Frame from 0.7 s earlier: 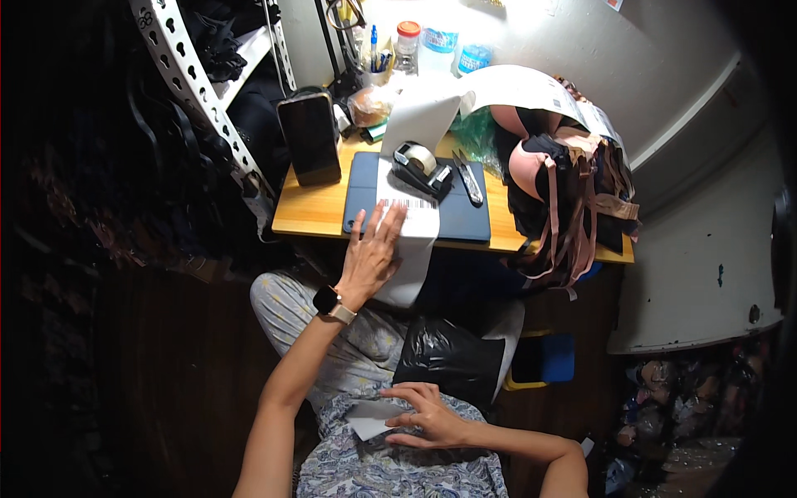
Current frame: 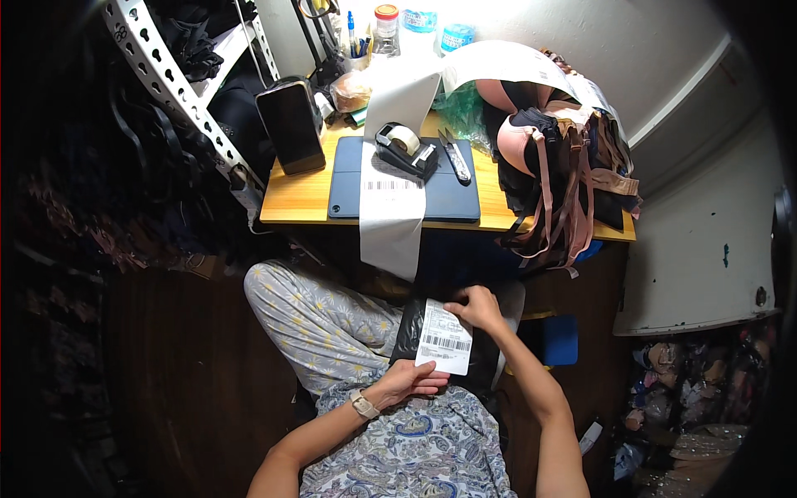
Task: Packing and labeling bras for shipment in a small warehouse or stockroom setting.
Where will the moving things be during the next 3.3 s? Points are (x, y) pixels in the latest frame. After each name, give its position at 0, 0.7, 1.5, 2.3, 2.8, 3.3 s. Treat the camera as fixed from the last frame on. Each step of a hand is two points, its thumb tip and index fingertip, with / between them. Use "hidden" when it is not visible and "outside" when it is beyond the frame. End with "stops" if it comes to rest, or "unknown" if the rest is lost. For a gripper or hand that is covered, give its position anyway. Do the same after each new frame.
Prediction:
white shipping label: (445, 337) (438, 342) (432, 341) (596, 439) hidden hidden
black plastic mailer package: (446, 342) (449, 346) (441, 345) (593, 435) hidden hidden
pink and black bra: (526, 143) (526, 143) (526, 143) (526, 143) (529, 145) (540, 165)
left hand: (434, 363)/(442, 371) (473, 343)/(480, 313) (407, 352)/(389, 306) (372, 305)/(376, 299) (381, 322)/(387, 317) (408, 260)/(401, 236)
right hand: (448, 307)/(459, 296) (450, 371)/(464, 324) (490, 340)/(490, 348) (610, 380)/(599, 377) (500, 137)/(505, 131) (514, 119)/(541, 132)

